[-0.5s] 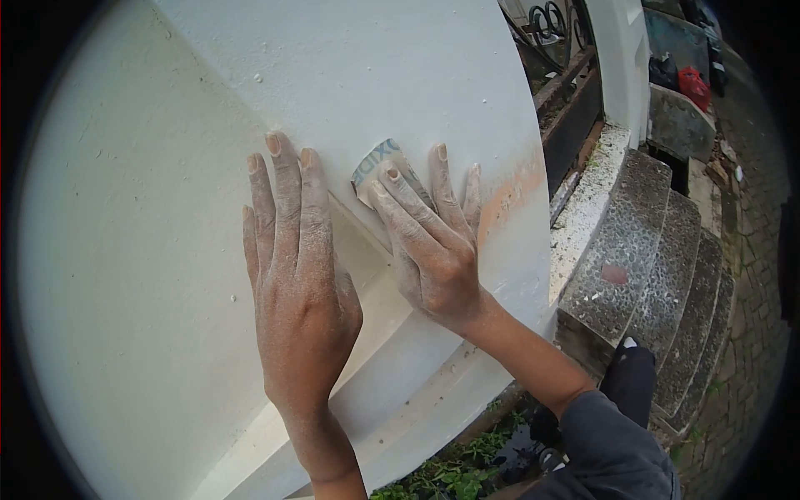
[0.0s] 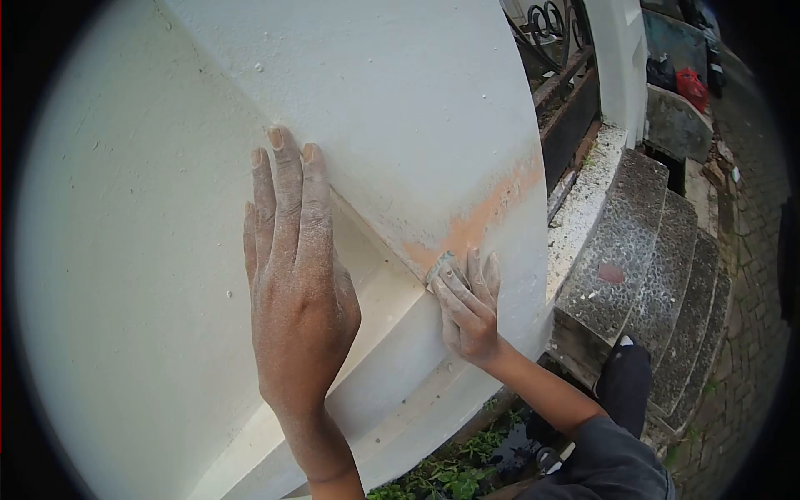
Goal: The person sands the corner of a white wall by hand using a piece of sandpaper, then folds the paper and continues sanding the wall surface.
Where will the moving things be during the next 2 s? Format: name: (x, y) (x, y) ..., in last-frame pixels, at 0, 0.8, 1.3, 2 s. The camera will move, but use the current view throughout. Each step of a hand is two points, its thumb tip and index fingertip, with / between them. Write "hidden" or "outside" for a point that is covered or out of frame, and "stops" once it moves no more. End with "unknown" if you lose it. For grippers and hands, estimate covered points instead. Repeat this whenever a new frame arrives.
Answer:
folded piece of sandpaper: (444, 270) (406, 250) (395, 243) (386, 257)
right hand: (439, 297)/(424, 276) (415, 280)/(390, 268) (411, 281)/(381, 263) (413, 290)/(384, 276)

